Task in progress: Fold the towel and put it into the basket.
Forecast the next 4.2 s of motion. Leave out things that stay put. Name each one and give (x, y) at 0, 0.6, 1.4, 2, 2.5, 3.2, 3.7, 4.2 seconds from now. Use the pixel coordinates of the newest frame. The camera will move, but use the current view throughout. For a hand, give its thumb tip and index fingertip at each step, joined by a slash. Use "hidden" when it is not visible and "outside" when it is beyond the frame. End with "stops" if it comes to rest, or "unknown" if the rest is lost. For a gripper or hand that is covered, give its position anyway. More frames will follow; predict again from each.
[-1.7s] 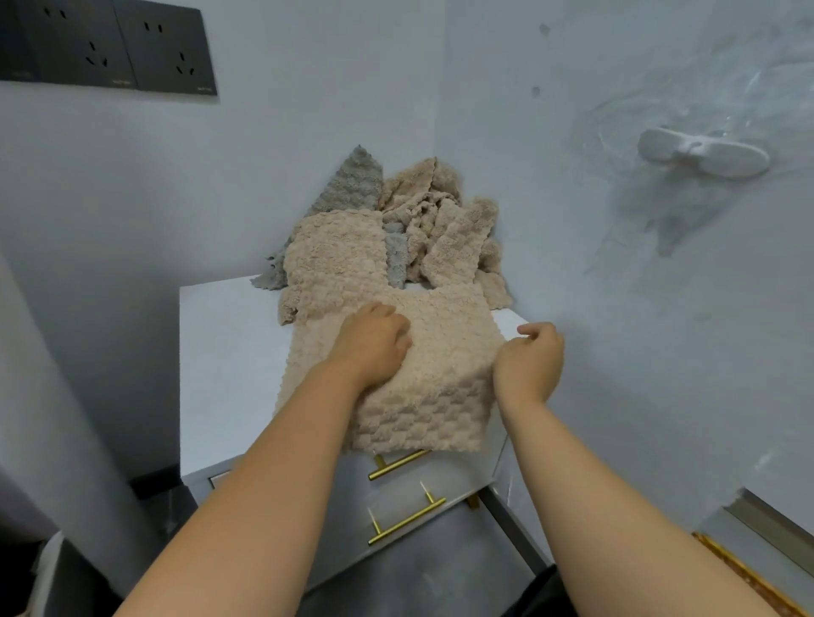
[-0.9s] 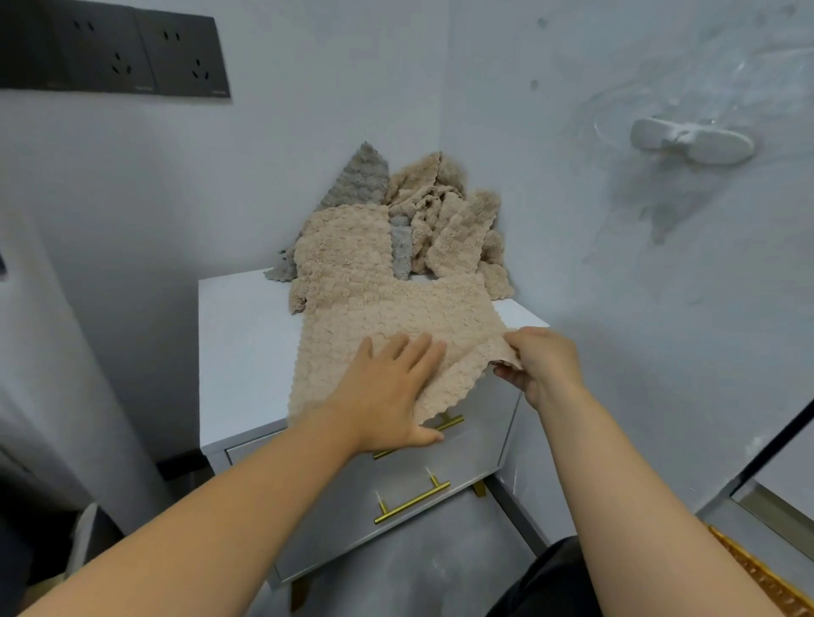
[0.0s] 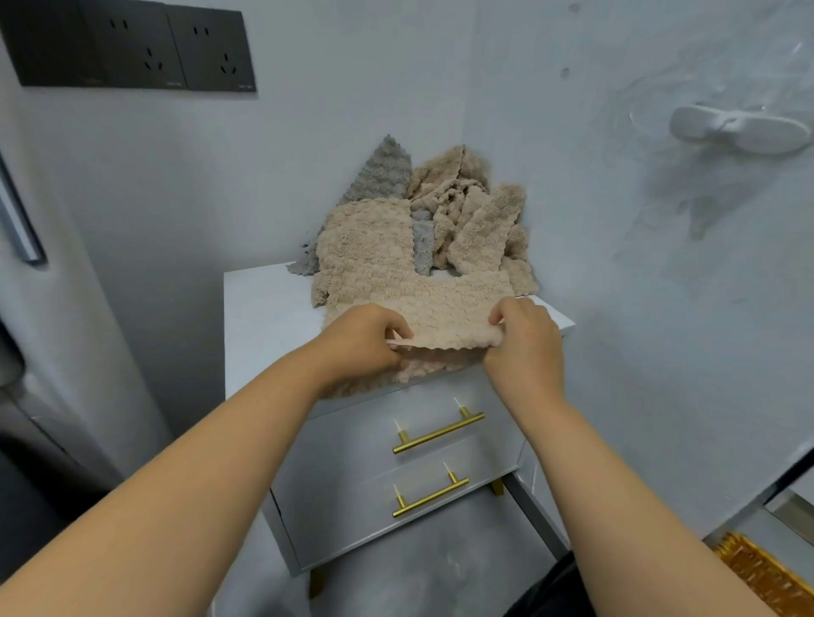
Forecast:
beige textured towel: (417, 328) (429, 341) (410, 335) (430, 335) (447, 392) (452, 350) (439, 352) (438, 361)
left hand: (410, 358)/(412, 339) (362, 351)/(366, 352) (329, 294)/(332, 292) (426, 339)/(421, 307) (413, 323)/(394, 330) (403, 300)/(389, 303) (409, 294)/(381, 294) (386, 301)/(391, 292)
right hand: (510, 349)/(493, 324) (530, 320)/(527, 337) (494, 291)/(497, 303) (527, 316)/(546, 339) (500, 300)/(507, 303) (446, 260)/(453, 262) (455, 290)/(466, 293) (466, 300)/(457, 291)

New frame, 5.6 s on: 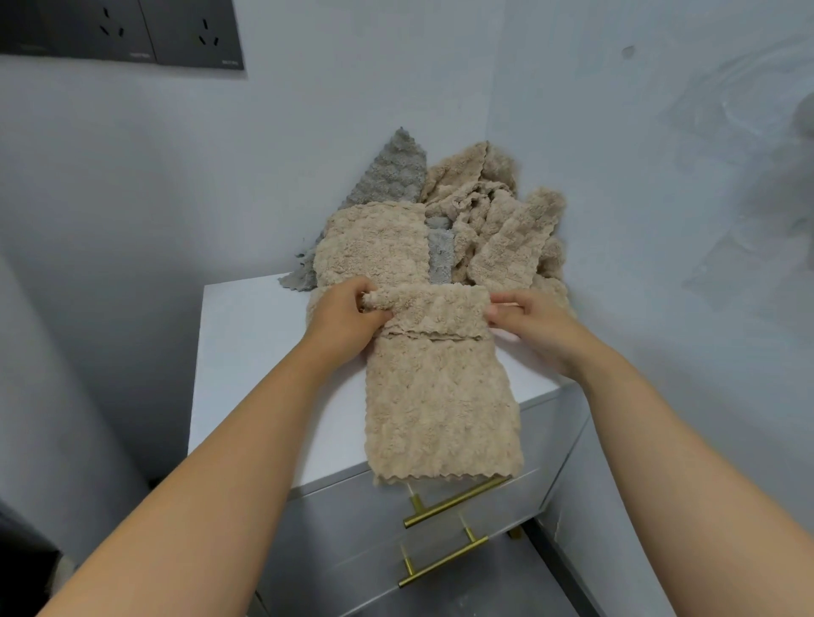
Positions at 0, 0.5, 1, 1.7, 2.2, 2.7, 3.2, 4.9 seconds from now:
beige textured towel: (439, 382) (447, 379) (450, 390) (450, 405) (448, 361) (447, 344) (449, 364) (711, 440)
left hand: (392, 308)/(384, 299) (403, 330)/(399, 311) (369, 341)/(400, 332) (424, 375)/(392, 362) (421, 337)/(406, 321) (381, 334)/(405, 317) (427, 334)/(413, 337) (707, 454)/(703, 435)
right hand: (478, 308)/(481, 302) (472, 333)/(469, 312) (498, 353)/(480, 335) (478, 368)/(478, 330) (472, 338)/(494, 334) (478, 351)/(491, 314) (471, 348)/(477, 338) (806, 444)/(797, 424)

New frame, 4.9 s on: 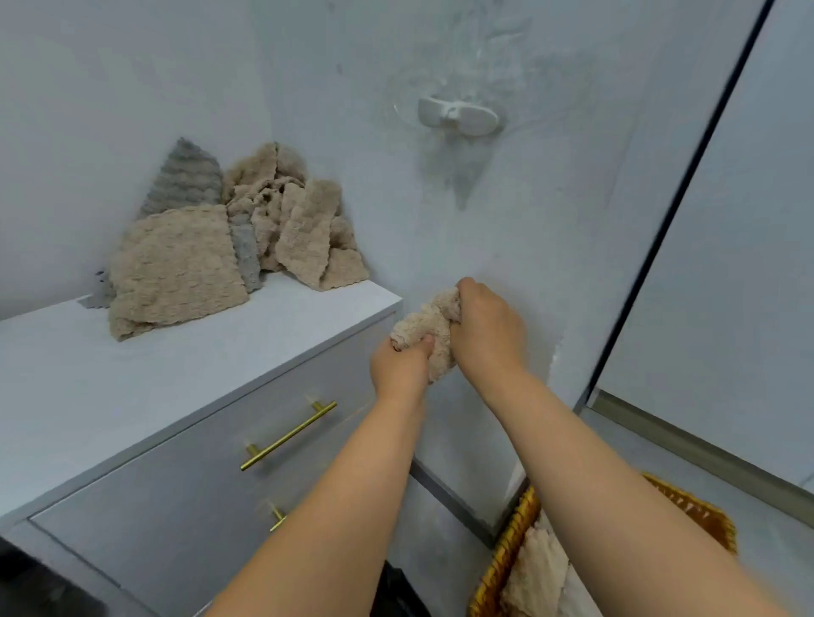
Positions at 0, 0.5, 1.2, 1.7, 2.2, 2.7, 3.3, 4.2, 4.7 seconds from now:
beige textured towel: (429, 331) (562, 449) (600, 559) outside outside outside outside outside outside
left hand: (430, 341)/(426, 330) (565, 459)/(561, 462) (576, 536)/(565, 525) (507, 539)/(499, 539) (499, 564)/(498, 572) (498, 561)/(497, 571) (501, 561)/(499, 572) (501, 543)/(502, 553) (451, 440)/(454, 430)
right hand: (472, 317)/(463, 305) (584, 430)/(574, 415) (607, 574)/(609, 557) outside/(573, 614) outside outside outside (539, 574)/(536, 538) (483, 490)/(477, 463)

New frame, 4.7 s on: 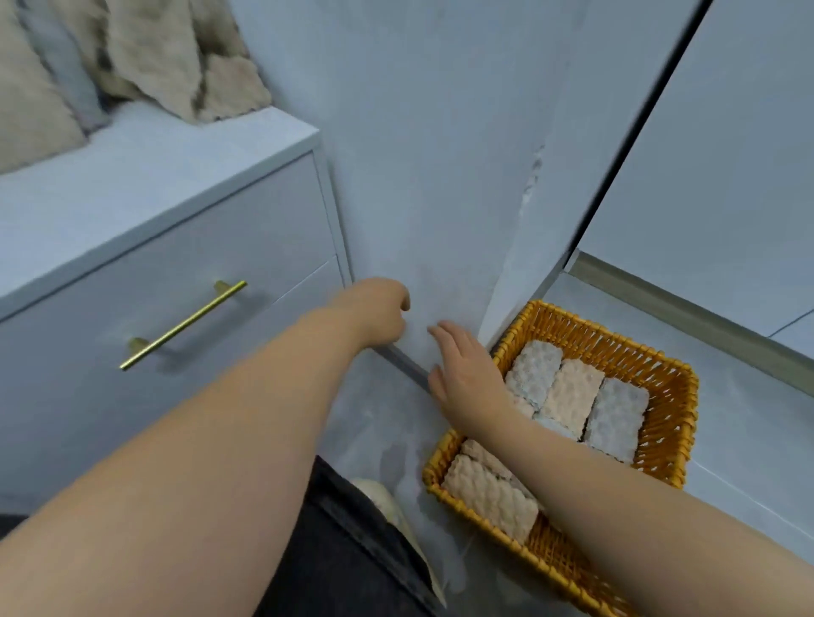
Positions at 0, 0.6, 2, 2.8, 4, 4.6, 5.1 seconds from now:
beige textured towel: (28, 108) (28, 108) (26, 101) (166, 190) (141, 238) (112, 230) (80, 208)
left hand: (398, 316)/(404, 305) (77, 197)/(83, 164) outside outside (37, 162)/(39, 158) (154, 327)/(93, 193) outside/(8, 235)
right hand: (436, 367)/(432, 339) (174, 168)/(168, 117) outside outside (176, 132)/(180, 107) (224, 201)/(225, 194) (108, 99)/(99, 96)

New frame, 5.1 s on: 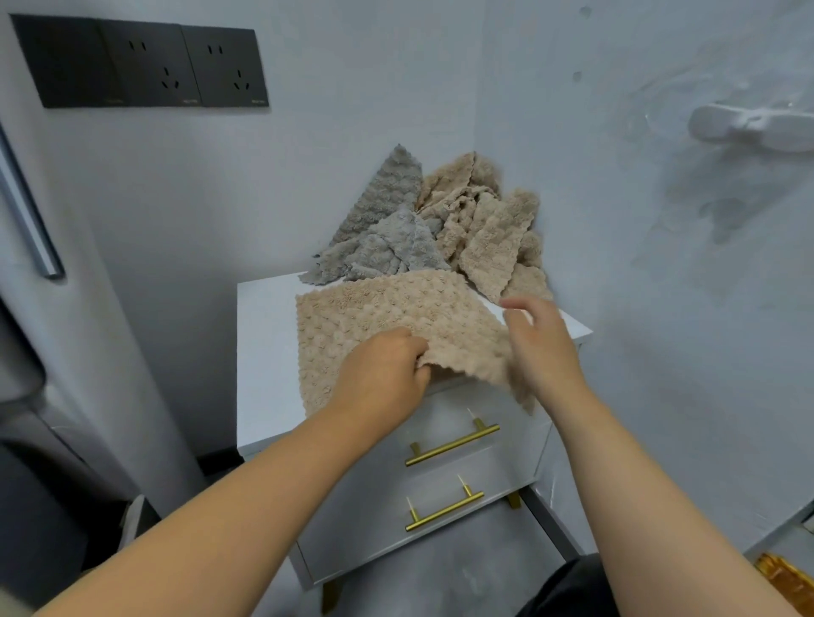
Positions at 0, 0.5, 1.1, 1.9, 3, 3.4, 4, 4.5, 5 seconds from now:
beige textured towel: (397, 333) (389, 326) (422, 336) (419, 340) (444, 330) (451, 388) (461, 378) (439, 379) (438, 377)
left hand: (421, 353)/(417, 364) (423, 354)/(407, 358) (349, 370)/(344, 364) (339, 297)/(340, 305) (439, 298)/(433, 291) (450, 346)/(419, 331) (422, 297)/(418, 302) (397, 293)/(395, 302) (419, 317)/(406, 288)
right hand: (505, 306)/(493, 299) (494, 354)/(473, 333) (529, 318)/(528, 314) (513, 301)/(514, 313) (499, 308)/(496, 283) (506, 286)/(504, 265) (459, 275)/(465, 266) (442, 297)/(454, 306) (445, 324)/(453, 291)

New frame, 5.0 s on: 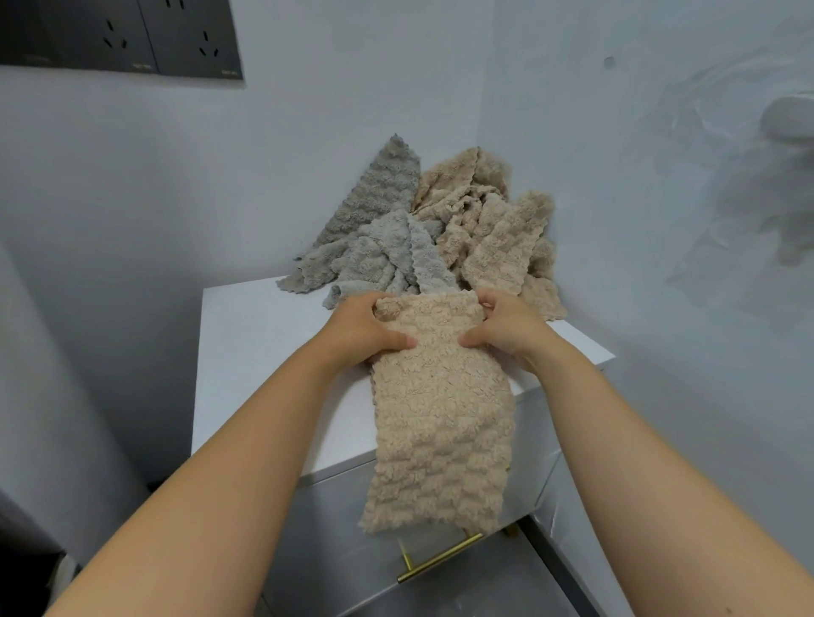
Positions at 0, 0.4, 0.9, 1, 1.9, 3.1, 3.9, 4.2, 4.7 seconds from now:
beige textured towel: (440, 407) (435, 405) (429, 386) (430, 387) (432, 407) (423, 381) (425, 377) (425, 380) (426, 390)
left hand: (420, 337)/(404, 302) (389, 322)/(380, 306) (393, 315)/(385, 299) (388, 320)/(379, 302) (393, 306)/(382, 333) (384, 300)/(366, 297) (372, 335)/(367, 316) (352, 340)/(366, 329) (401, 336)/(366, 353)
right hand: (449, 345)/(456, 305) (445, 330)/(458, 325) (438, 311)/(440, 302) (440, 314)/(441, 303) (453, 278)/(447, 327) (437, 298)/(458, 300) (457, 330)/(460, 308) (455, 340)/(461, 321) (457, 327)/(467, 343)

